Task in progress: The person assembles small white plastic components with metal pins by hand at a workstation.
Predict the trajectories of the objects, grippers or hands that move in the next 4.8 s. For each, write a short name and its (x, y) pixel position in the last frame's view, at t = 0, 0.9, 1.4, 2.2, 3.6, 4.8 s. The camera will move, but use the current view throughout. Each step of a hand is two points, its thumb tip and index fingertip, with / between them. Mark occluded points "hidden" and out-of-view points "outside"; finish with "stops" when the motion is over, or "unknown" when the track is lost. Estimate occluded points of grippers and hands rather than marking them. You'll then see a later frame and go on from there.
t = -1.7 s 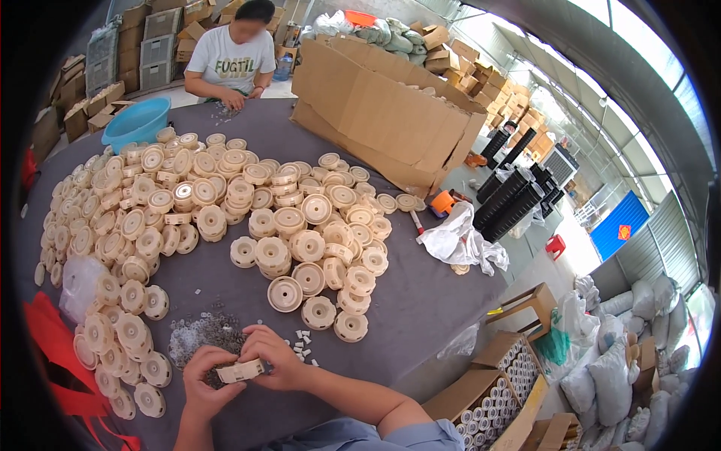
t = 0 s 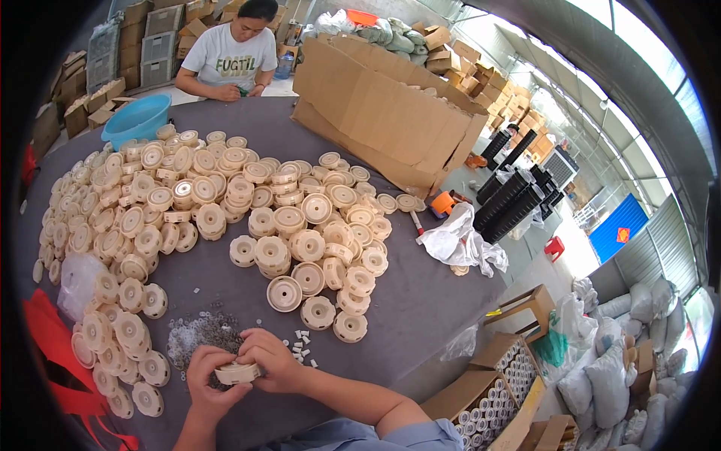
left hand: (252, 387)/(231, 361) (224, 374)/(221, 372) (226, 380)/(222, 375) (227, 377)/(228, 370) (232, 383)/(230, 374) (231, 376)/(227, 368)

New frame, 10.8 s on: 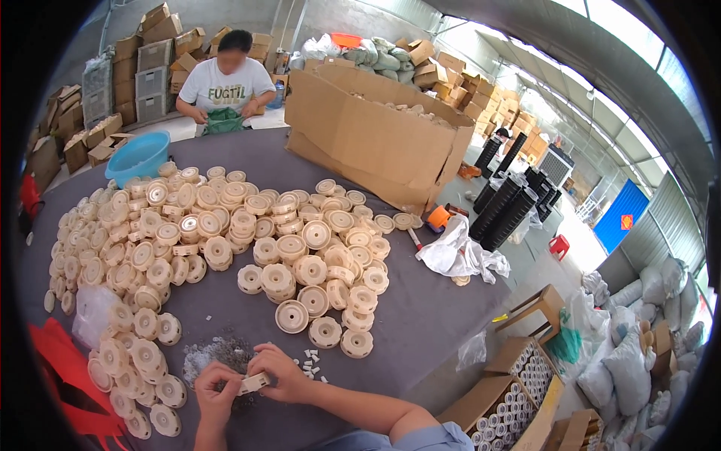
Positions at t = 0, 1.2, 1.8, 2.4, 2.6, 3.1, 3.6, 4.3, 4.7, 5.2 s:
left hand: (238, 380)/(238, 381) (250, 388)/(243, 375) (258, 393)/(244, 381) (259, 397)/(241, 388) (257, 396)/(241, 387) (258, 397)/(242, 386) (258, 397)/(242, 386) (246, 385)/(234, 378) stops

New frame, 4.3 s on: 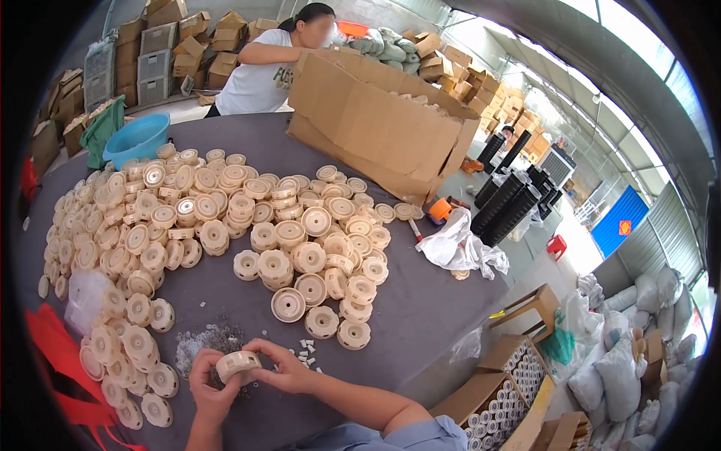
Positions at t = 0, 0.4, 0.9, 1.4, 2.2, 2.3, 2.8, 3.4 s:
cream plastic wheel: (239, 366) (240, 370) (241, 369) (246, 372) (106, 297) (105, 285) stops
left hand: (240, 375)/(228, 367) (242, 376)/(229, 370) (244, 377)/(229, 370) (251, 382)/(236, 370) (130, 341)/(117, 326) (138, 340)/(124, 324) (151, 353)/(137, 339) (201, 383)/(197, 374)
right hand: (253, 378)/(241, 353) (254, 380)/(243, 356) (253, 381)/(244, 358) (252, 378)/(246, 358) (275, 356)/(272, 331) (278, 353)/(276, 330) (328, 292)/(331, 277) (312, 298)/(308, 291)

